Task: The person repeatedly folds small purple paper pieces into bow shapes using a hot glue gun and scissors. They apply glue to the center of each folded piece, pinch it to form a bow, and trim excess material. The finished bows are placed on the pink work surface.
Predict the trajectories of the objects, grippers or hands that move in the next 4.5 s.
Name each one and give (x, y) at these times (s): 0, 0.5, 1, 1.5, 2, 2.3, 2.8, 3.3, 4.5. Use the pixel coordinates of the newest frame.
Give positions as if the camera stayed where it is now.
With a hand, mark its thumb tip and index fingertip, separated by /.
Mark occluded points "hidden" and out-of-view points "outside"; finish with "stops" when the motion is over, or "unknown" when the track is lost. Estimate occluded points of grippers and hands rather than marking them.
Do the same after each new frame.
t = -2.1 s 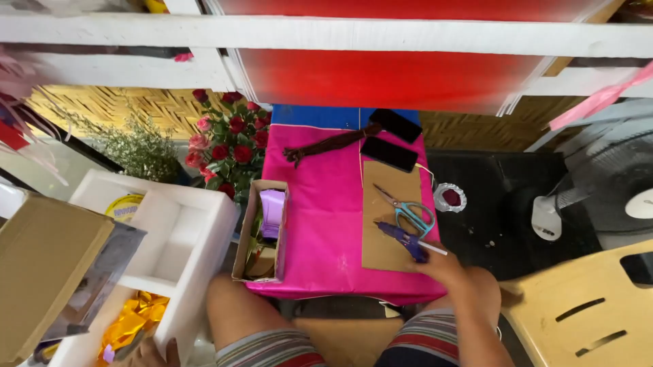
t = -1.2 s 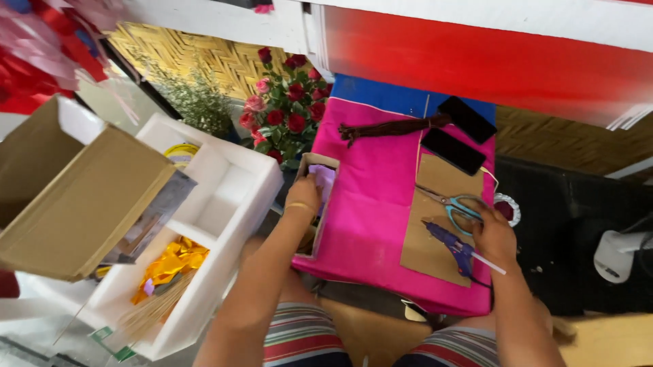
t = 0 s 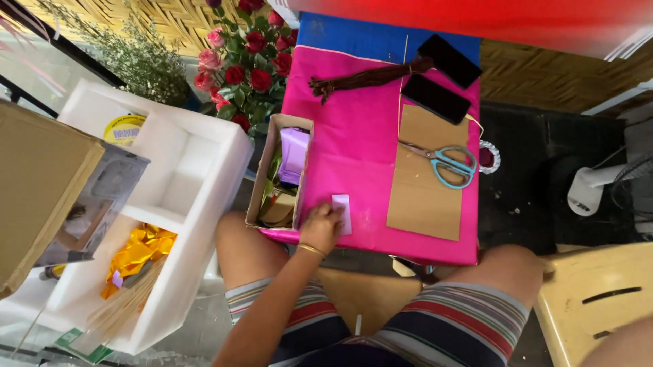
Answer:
purple hot glue gun: (425, 215) (415, 224) (390, 217) (387, 218) (387, 229) (389, 234) (440, 194) stops
left hand: (340, 225)/(341, 212) (345, 225)/(348, 205) (349, 229)/(350, 205) (349, 229)/(350, 207) (349, 229)/(350, 206) (349, 229)/(349, 206) (351, 232)/(348, 223) (346, 236)/(347, 229) (348, 230)/(343, 226)
right hand: (612, 196)/(610, 210) (406, 236)/(415, 228) (381, 226)/(395, 218) (379, 226)/(394, 219) (382, 237)/(395, 226) (383, 244)/(396, 231) (432, 199)/(442, 202) (431, 244)/(441, 235) (356, 255)/(357, 235)

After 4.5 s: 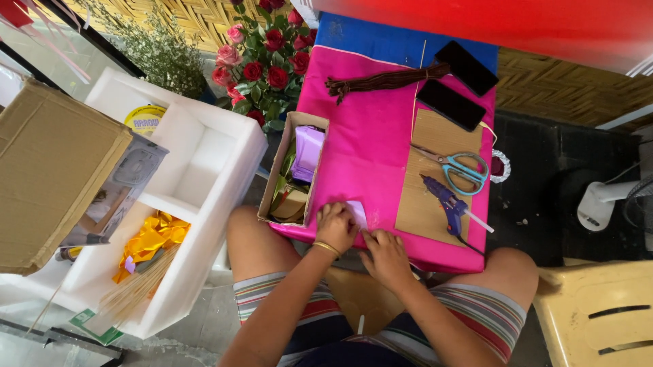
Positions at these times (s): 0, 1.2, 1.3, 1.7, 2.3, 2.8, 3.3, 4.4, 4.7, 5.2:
left hand: (356, 228)/(350, 224) (358, 224)/(362, 214) stops
right hand: (363, 254)/(364, 234) (375, 215)/(369, 213) (376, 216)/(369, 214) (377, 220)/(369, 217) (366, 243)/(364, 233) (366, 242)/(364, 238) (368, 229)/(369, 224) (367, 211)/(369, 206) (370, 217)/(368, 213) (375, 228)/(369, 223)

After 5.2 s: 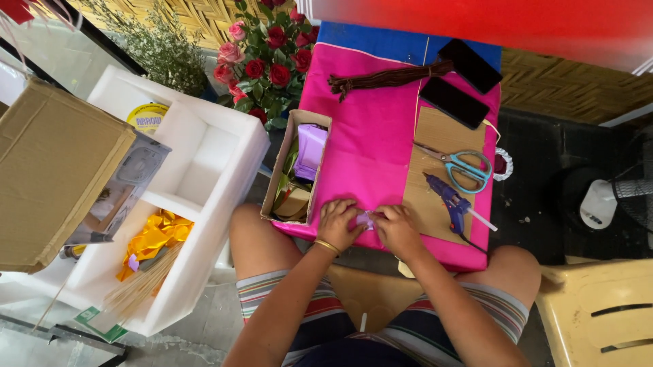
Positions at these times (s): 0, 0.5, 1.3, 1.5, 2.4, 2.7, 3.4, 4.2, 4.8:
blue-handled scissors: (455, 164) (455, 164) (455, 164) (455, 164) (455, 164) (455, 164) (455, 164) (515, 167) (438, 294)
small purple paper piece: (365, 219) (366, 219) (384, 223) (388, 238) (406, 287) (405, 282) (375, 259) (412, 267) (410, 345)
left hand: (363, 227)/(362, 213) (362, 218)/(361, 206) (375, 221)/(369, 218) (384, 240)/(379, 222) (393, 266)/(388, 275) (391, 261)/(382, 268) (372, 248)/(377, 247) (413, 265)/(412, 264) (417, 323)/(412, 324)
right hand: (378, 226)/(371, 221) (377, 229)/(367, 217) (388, 229)/(387, 224) (393, 238)/(390, 244) (395, 270)/(395, 277) (400, 270)/(395, 267) (509, 169)/(503, 162) (524, 181)/(522, 172) (469, 327)/(453, 273)

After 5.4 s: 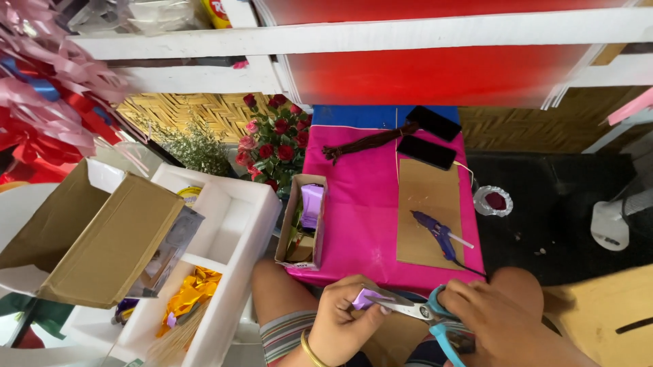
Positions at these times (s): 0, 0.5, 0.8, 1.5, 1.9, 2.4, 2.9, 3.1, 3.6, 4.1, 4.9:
purple hot glue gun: (436, 230) (436, 230) (436, 230) (436, 230) (436, 230) (436, 230) (435, 226) (437, 228) (397, 252) (388, 256) (392, 267)
blue-handled scissors: (425, 312) (488, 208) (447, 204) (440, 201) stops
small purple paper piece: (365, 299) (367, 270) (365, 256) (365, 204) stops
small purple paper piece: hidden hidden hidden hidden hidden (321, 178) (344, 192) (372, 284) (360, 261) stops
small narrow cardboard box: (302, 222) (302, 222) (302, 222) (306, 218) (310, 199) stops
left hand: (389, 303)/(392, 307) (379, 283)/(378, 276) (363, 263)/(365, 261) (333, 266)/(314, 246) (315, 244)/(316, 232) (314, 186)/(315, 185) (323, 201)/(317, 184) (361, 287)/(368, 281) (356, 270)/(356, 255) (361, 272)/(357, 252) (361, 273)/(357, 252)
right hand: (439, 356)/(437, 309) (491, 226)/(501, 230) (447, 214)/(456, 201) (511, 263)/(512, 256) (500, 272)/(500, 266) (459, 260)/(461, 242) (443, 247)/(454, 236) (429, 241)/(443, 229) (395, 266)/(407, 257) (387, 267)/(402, 260) (389, 277)/(402, 268)

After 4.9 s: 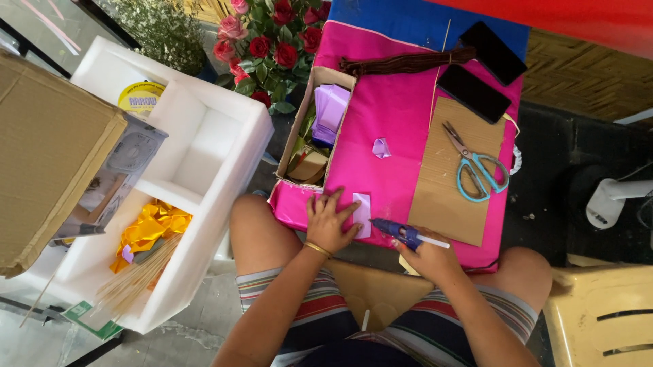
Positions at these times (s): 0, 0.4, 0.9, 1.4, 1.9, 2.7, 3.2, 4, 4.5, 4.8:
purple hot glue gun: (400, 232) (408, 238) (454, 198) stops
left hand: (359, 227)/(359, 204) (359, 227)/(359, 204) (360, 231)/(361, 220) (350, 238)/(362, 224) (359, 228)/(359, 225) (360, 226)/(356, 221) (359, 221)/(354, 214) (362, 224)/(366, 208) stops
right hand: (392, 241)/(407, 231) (401, 246)/(415, 243) (442, 208)/(460, 201) (403, 263)/(402, 256) (369, 251)/(367, 239) (360, 254)/(367, 231) (379, 212)/(379, 194) (380, 209)/(375, 205) (380, 216)/(375, 213) (383, 218)/(375, 211)

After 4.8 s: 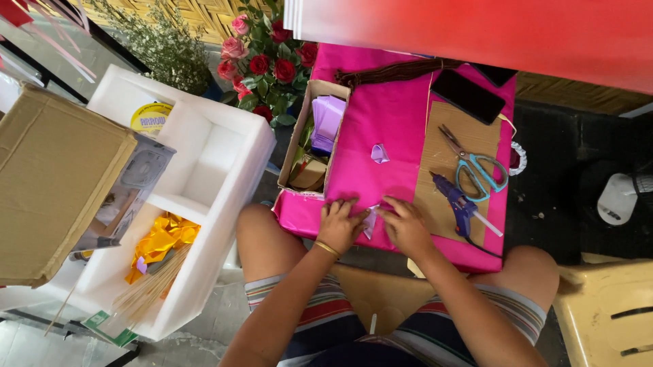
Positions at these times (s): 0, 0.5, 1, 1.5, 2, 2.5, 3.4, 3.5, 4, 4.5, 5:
small purple paper piece: (369, 221) (369, 217) (370, 219) (369, 218) (370, 217) (368, 219) (368, 220) (368, 220) (370, 218) (381, 257) (392, 277)
left hand: (364, 227)/(368, 214) (365, 226)/(367, 213) (364, 227)/(367, 215) (365, 227)/(368, 215) (366, 228)/(368, 214) (365, 228)/(367, 214) (365, 228)/(366, 213) (366, 226)/(365, 212) (369, 215)/(368, 212) (383, 246)/(386, 243) (389, 262)/(386, 270)
right hand: (384, 220)/(377, 213) (369, 240)/(366, 234) (375, 235)/(374, 232) (373, 227)/(375, 223) (371, 232)/(373, 225) (376, 209)/(378, 202) (382, 229)/(374, 222) (381, 230)/(373, 222) (391, 225)/(393, 208) (387, 254)/(384, 246) (393, 273)/(393, 276)

